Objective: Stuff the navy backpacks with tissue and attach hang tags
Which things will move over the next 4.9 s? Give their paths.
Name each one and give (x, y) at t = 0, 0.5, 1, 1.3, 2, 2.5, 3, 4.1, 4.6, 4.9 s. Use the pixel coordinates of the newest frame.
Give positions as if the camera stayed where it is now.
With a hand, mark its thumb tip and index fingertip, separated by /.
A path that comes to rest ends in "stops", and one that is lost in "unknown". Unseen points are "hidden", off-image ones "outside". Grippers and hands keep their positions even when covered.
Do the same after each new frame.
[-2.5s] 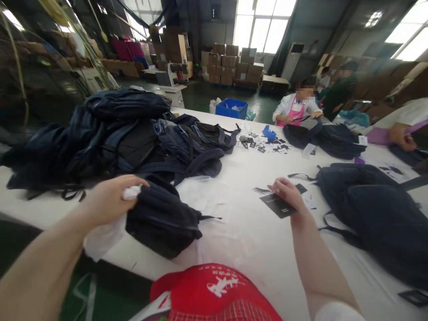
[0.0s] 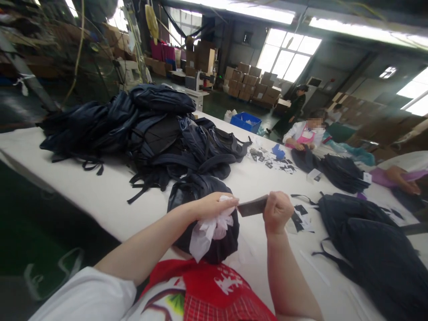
bunch of hang tags on a string: (253, 207) (239, 210) (241, 215) (246, 215) (283, 205) (243, 209) (248, 215) (233, 214) (242, 212) (231, 220)
crumpled white tissue paper: (211, 227) (203, 225) (204, 225) (210, 226) (203, 239) (187, 249) (199, 243) (178, 243) (175, 237) (169, 241)
left hand: (241, 205)/(239, 208) (232, 210)/(225, 216) (233, 211)/(225, 218) (237, 213)/(227, 220) (214, 230)/(227, 218) (207, 219)/(202, 226) (215, 228)/(210, 228) (198, 230)/(195, 230) (189, 222)/(188, 223) (191, 219)/(208, 209)
right hand: (271, 195)/(269, 210) (276, 194)/(267, 197) (279, 214)/(278, 223) (288, 198)/(274, 187) (246, 208)/(246, 191) (227, 224)/(219, 213) (222, 228)/(219, 210) (231, 225)/(226, 192) (245, 213)/(245, 214) (256, 208)/(253, 207)

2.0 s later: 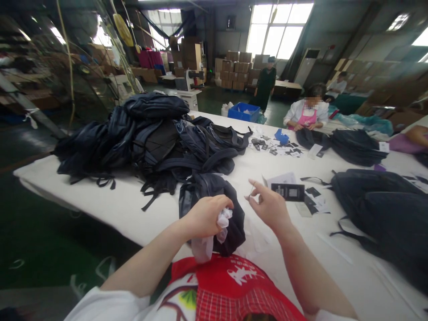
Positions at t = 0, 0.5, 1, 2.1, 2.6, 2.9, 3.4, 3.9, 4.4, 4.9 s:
navy backpack: (211, 210) (211, 211) (209, 210) (204, 209) (198, 208) stops
bunch of hang tags on a string: (286, 190) (248, 200) (253, 205) (238, 206) (247, 203) (231, 213) (229, 213) (230, 218) (237, 217) (234, 208)
crumpled white tissue paper: (211, 234) (198, 244) (208, 237) (188, 241) (183, 235) (174, 240) (181, 229) (189, 227) (207, 236) (200, 227)
left hand: (220, 224)/(232, 211) (214, 214)/(210, 221) (222, 222)/(218, 222) (205, 226)/(202, 226) (194, 219)/(194, 221) (191, 217)/(208, 205) (194, 205)/(207, 193) (212, 228)/(212, 177) (226, 218)/(232, 182) (223, 209)/(220, 210)
right hand: (249, 199)/(247, 182) (234, 217)/(225, 207) (229, 221)/(224, 205) (238, 217)/(229, 186) (250, 204)/(251, 204) (258, 197)/(256, 196) (257, 228)/(245, 185) (238, 220)/(227, 212) (242, 221)/(235, 208) (257, 202)/(266, 209)

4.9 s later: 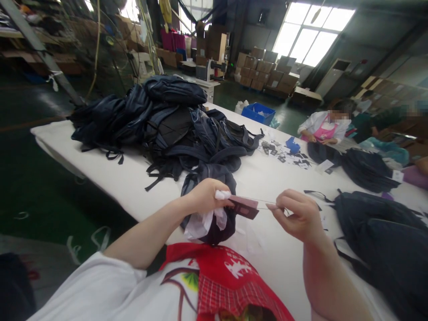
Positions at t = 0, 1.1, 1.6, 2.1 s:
navy backpack: (209, 200) (226, 208) (277, 188) outside
bunch of hang tags on a string: (243, 207) (257, 210) (340, 201) hidden
crumpled white tissue paper: (207, 218) (191, 205) (197, 207) (203, 208)
left hand: (232, 206)/(228, 205) (204, 191)/(202, 185) unknown
right hand: (268, 206)/(276, 214) (246, 208)/(249, 201) (351, 197)/(341, 189) (373, 235)/(366, 236)

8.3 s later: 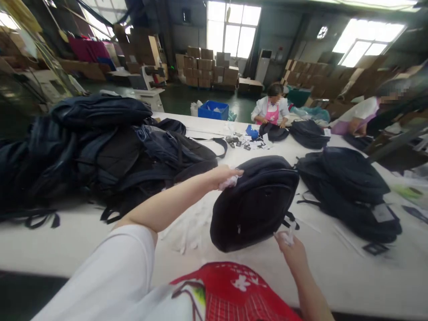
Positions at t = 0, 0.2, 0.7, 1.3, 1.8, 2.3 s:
navy backpack: (253, 203) (256, 221) (254, 227) (255, 223) (259, 218) (251, 210)
crumpled white tissue paper: (228, 179) (232, 204) (225, 205) (209, 193) (240, 230) (223, 207)
small wad of white tissue paper: (288, 237) (291, 240) (295, 236) (299, 203) (278, 176) (269, 178)
left hand: (245, 172)/(238, 177) (249, 200)/(240, 203) (240, 201)/(230, 204) (226, 195)/(218, 199) (249, 236)/(240, 236) (230, 208)/(223, 218)
right hand: (276, 233)/(278, 238) (280, 238)/(283, 245) (281, 231)/(292, 218) (289, 207)/(297, 208) (275, 177)/(286, 182) (267, 183)/(270, 186)

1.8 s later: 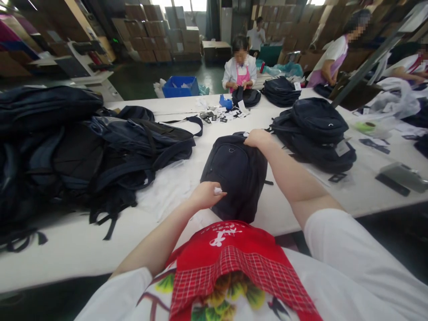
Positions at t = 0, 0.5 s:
navy backpack: (234, 177) (225, 172)
crumpled white tissue paper: (218, 191) (200, 176)
small wad of white tissue paper: (247, 136) (235, 138)
left hand: (226, 193)/(219, 196) (206, 175)/(203, 186)
right hand: (244, 137)/(255, 140) (234, 143)/(239, 146)

